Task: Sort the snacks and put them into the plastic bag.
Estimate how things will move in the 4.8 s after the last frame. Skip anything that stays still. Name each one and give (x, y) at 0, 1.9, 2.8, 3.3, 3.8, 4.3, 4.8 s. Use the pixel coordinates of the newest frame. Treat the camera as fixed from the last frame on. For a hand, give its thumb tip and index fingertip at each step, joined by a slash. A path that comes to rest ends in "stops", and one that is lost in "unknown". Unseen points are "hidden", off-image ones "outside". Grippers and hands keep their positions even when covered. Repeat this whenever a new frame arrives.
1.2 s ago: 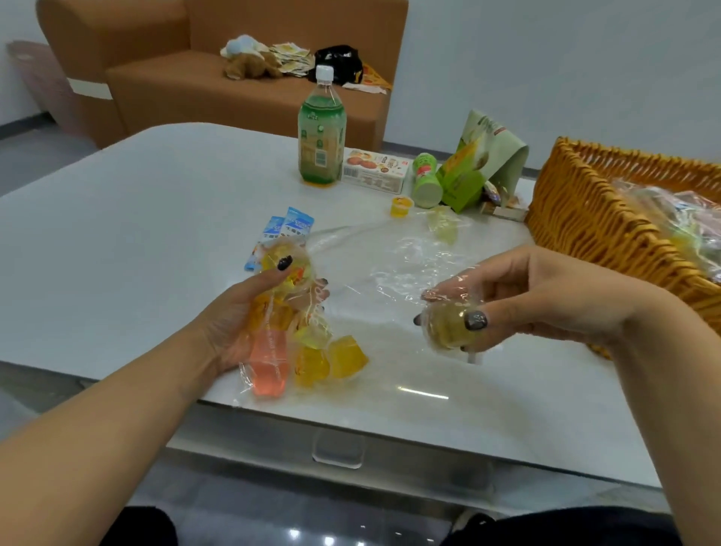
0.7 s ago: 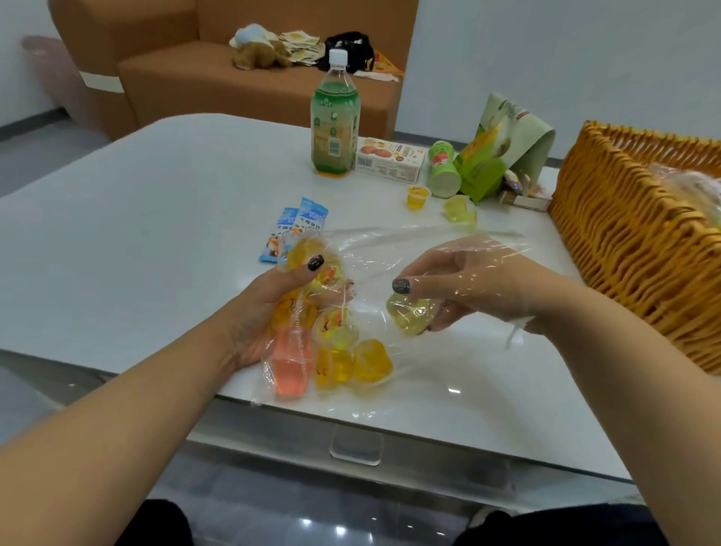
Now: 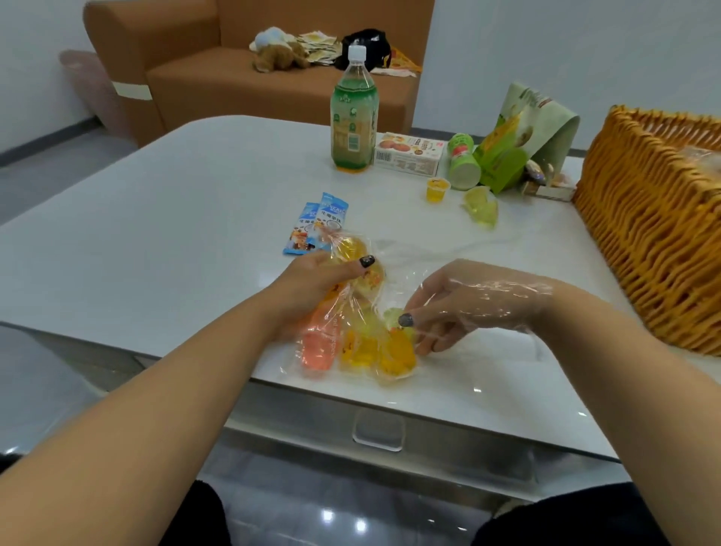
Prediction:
clear plastic bag of jelly cups: (377, 310) (406, 240) (419, 268) (419, 265) (424, 259) stops
pale green jelly cup: (484, 213) (480, 223) (425, 234) (405, 236) hidden hidden hidden
pale green jelly cup: (477, 199) (477, 199) (477, 199) (477, 199) (477, 199) (463, 200) (511, 234)
blue drink sachet: (329, 218) (362, 202) (356, 206) stops
left hand: (372, 260)/(358, 262) (404, 284)/(397, 196) (393, 301)/(393, 209) (404, 302)/(391, 214) (404, 293)/(368, 210) (406, 289)/(369, 210) (410, 290)/(367, 199)
right hand: (405, 321)/(409, 325) (470, 222)/(481, 201) (442, 245)/(434, 243) (451, 238)/(433, 237) (458, 198)/(466, 177) (447, 218)/(450, 200) (524, 243)/(510, 227)

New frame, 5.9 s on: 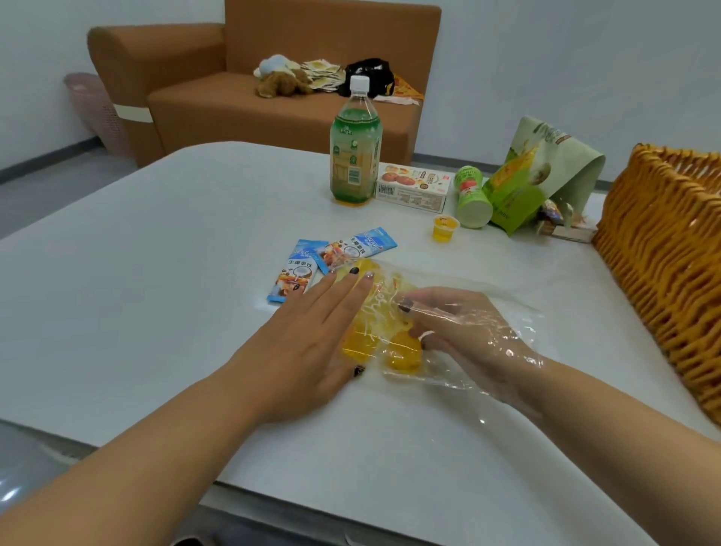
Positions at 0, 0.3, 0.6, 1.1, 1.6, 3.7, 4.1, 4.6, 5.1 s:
clear plastic bag of jelly cups: (406, 324) (414, 326) (417, 329) (413, 326) (421, 321) (399, 322) (388, 314) (475, 277) (461, 327)
orange jelly cup: (444, 229) (444, 229) (444, 229) (444, 229) (450, 243) (418, 291) (424, 297) hidden hidden
left hand: (367, 361)/(368, 270) (377, 368)/(391, 290) (365, 365)/(381, 299) (353, 368)/(366, 289) (374, 387)/(393, 287) (419, 393)/(429, 302) (412, 365)/(428, 341) (474, 238)/(499, 208) (384, 220)/(449, 224)
right hand: (403, 309)/(393, 307) (428, 315)/(412, 312) (519, 283)/(505, 280) (443, 247)/(457, 217) (445, 255)/(439, 247) (427, 308)/(430, 301) (461, 331)/(441, 320) (569, 261)/(568, 208) (565, 292)/(528, 259)

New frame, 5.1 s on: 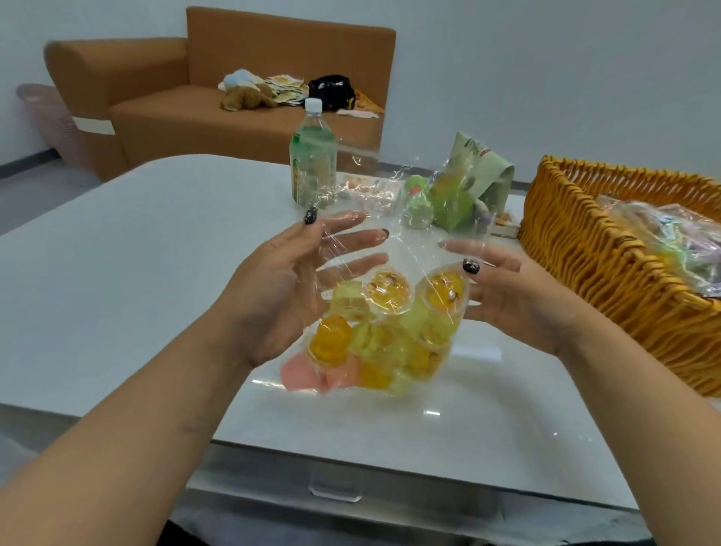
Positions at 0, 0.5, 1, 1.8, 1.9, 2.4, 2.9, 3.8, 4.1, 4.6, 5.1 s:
clear plastic bag of jelly cups: (383, 298) (371, 328) (378, 344) (375, 337) (379, 343) (374, 337) (374, 336) (378, 344) (375, 356) (374, 358) (372, 363)
left hand: (318, 219)/(366, 221) (312, 271)/(324, 258) (323, 271)/(324, 258) (346, 262)/(353, 248) (344, 266)/(355, 256) (311, 268)/(324, 267) (324, 262)/(329, 262) (323, 303)/(336, 272) (311, 320)/(324, 286) (312, 328)/(314, 301) (325, 334)/(359, 297)
right hand: (453, 268)/(438, 247) (442, 271)/(435, 279) (421, 276)/(419, 279) (458, 240)/(434, 253) (439, 247)/(425, 259) (430, 270)/(424, 265) (410, 259)/(415, 269) (430, 278)/(431, 281) (434, 323)/(430, 323) (427, 326)/(441, 331) (420, 325)/(374, 296)

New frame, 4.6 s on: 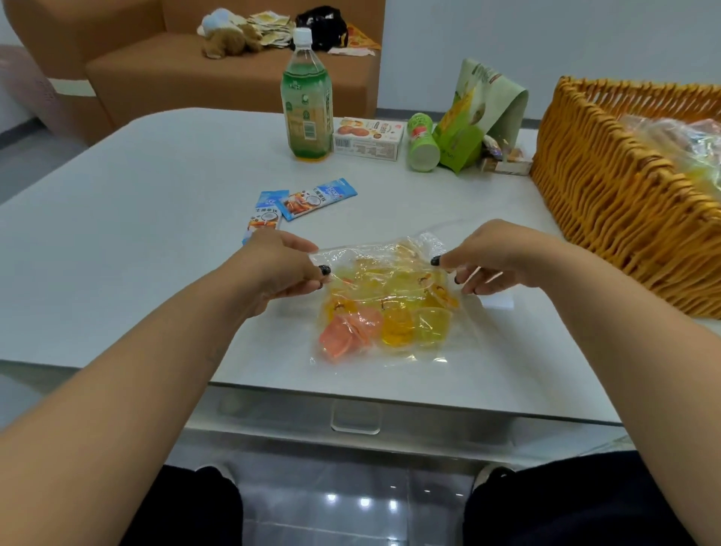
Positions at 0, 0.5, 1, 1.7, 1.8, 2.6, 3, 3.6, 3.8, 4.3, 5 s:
clear plastic bag of jelly cups: (385, 302) (384, 306) (376, 317) (372, 321) (372, 324) (375, 346) (394, 275) (381, 218) (380, 220) (441, 139) outside
left hand: (322, 275)/(321, 248) (335, 279)/(367, 241) (359, 351)/(369, 269) (342, 382)/(366, 285) (341, 380)/(362, 288) (334, 353)/(341, 237) (337, 266)/(362, 262) (386, 179)/(356, 197) (378, 190)/(351, 201) (425, 107)/(381, 117) outside
right hand: (438, 266)/(452, 272) (430, 267)/(382, 240) (425, 332)/(421, 269) (406, 251)/(414, 232) (387, 275)/(389, 262) (390, 351)/(379, 326) (405, 282)/(406, 257) (376, 219)/(385, 211) (378, 222)/(386, 206) (440, 123)/(437, 139) outside/(657, 1)

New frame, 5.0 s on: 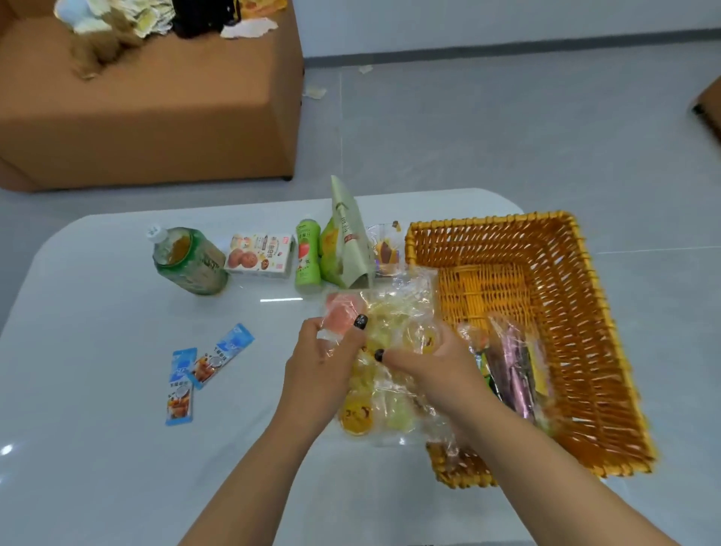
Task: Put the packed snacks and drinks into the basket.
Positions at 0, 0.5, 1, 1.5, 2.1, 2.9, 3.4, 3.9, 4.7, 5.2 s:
clear plastic bag of jelly cups: (385, 355) (480, 317) (620, 354) (598, 379) (569, 371) (551, 373) (554, 371) (561, 371) (560, 361) (560, 361)
left hand: (361, 316)/(345, 318) (432, 311)/(427, 305) (531, 376)/(530, 369) (537, 365)/(503, 361) (552, 390)/(554, 416) (559, 380)/(556, 402) (557, 379)/(557, 401) (548, 370)/(544, 394) (370, 337)/(373, 346) (305, 317)/(310, 316)
right hand: (379, 337)/(422, 294) (489, 313)/(536, 266) (630, 354)/(651, 318) (624, 386)/(637, 357) (591, 382)/(610, 351) (562, 400)/(584, 353) (572, 380)/(578, 343) (584, 380)/(575, 356) (437, 321)/(419, 315) (350, 269)/(365, 241)

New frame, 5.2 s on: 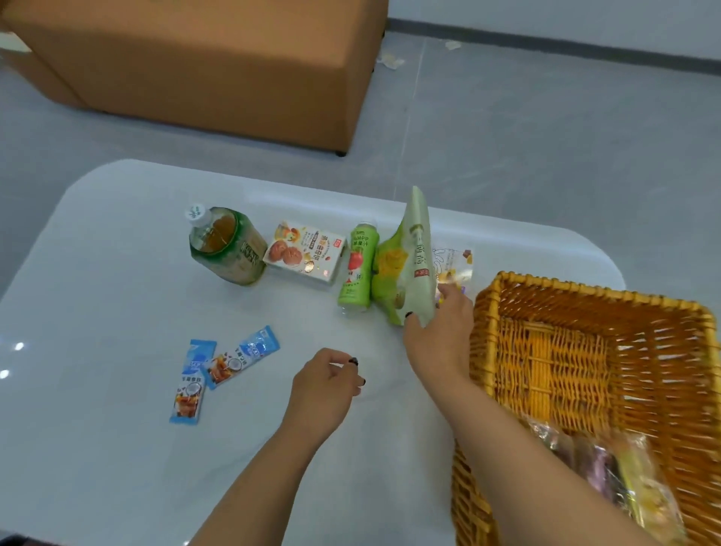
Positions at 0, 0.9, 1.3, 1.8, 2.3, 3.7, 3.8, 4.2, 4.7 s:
large green snack pouch: (408, 265) (397, 264) (569, 247) (720, 351) (605, 332) (648, 306) stops
left hand: (350, 363)/(355, 362) (324, 328)/(304, 300) (437, 294)/(406, 264) (565, 310)/(533, 256) (513, 317)/(502, 292) (454, 262)/(444, 245) (432, 269)/(413, 255) (460, 295)/(422, 284) (426, 272)/(416, 260)
right hand: (414, 314)/(439, 283) (421, 290)/(409, 270) (634, 283)/(611, 259) outside (637, 329)/(597, 320) (589, 282)/(570, 272) (567, 282)/(549, 271) (520, 280)/(510, 269) (529, 278)/(514, 269)

